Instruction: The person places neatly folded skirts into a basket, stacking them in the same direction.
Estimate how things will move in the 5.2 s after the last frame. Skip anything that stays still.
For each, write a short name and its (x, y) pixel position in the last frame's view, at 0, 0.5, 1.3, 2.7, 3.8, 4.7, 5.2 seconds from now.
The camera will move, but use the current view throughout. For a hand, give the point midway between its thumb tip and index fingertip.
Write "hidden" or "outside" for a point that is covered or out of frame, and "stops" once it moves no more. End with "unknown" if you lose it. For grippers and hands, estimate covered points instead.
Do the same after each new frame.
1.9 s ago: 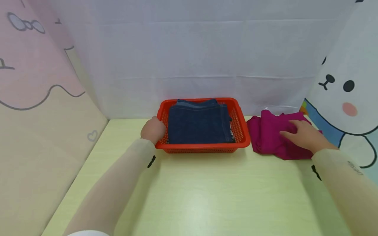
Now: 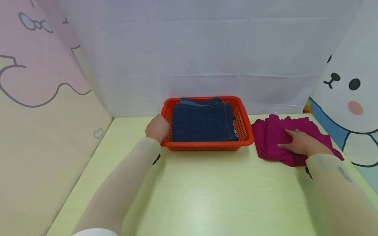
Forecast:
folded magenta skirt: (294, 140) (298, 152) (302, 170) (284, 183) (250, 187) (219, 185) (210, 184)
right hand: (283, 140) (285, 151) (289, 169) (268, 182) (235, 187) (207, 186) (198, 184)

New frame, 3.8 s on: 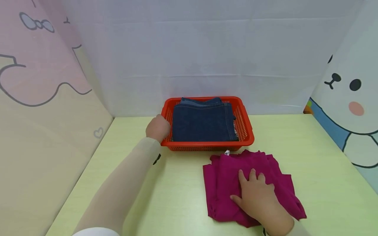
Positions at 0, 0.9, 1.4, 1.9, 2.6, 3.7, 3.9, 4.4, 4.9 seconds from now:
folded magenta skirt: (250, 187) (219, 185) (210, 184) stops
left hand: (164, 125) (164, 125) (163, 125) (160, 121) (151, 155) (186, 177) (188, 178) (186, 177) (184, 176)
right hand: (235, 187) (207, 186) (198, 184) (201, 183) (240, 176) (233, 174) (232, 173) (230, 176) (233, 176)

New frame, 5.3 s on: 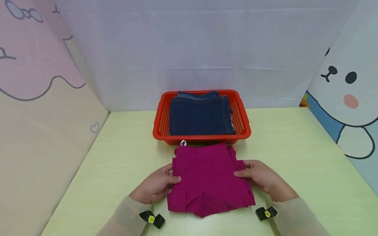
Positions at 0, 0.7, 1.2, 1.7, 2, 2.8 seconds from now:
folded magenta skirt: (209, 179) (211, 182) (210, 156) (205, 119) (203, 109) hidden
left hand: (182, 171) (183, 171) (178, 146) (178, 113) (177, 103) unknown
right hand: (231, 170) (237, 168) (238, 144) (230, 111) (227, 101) unknown

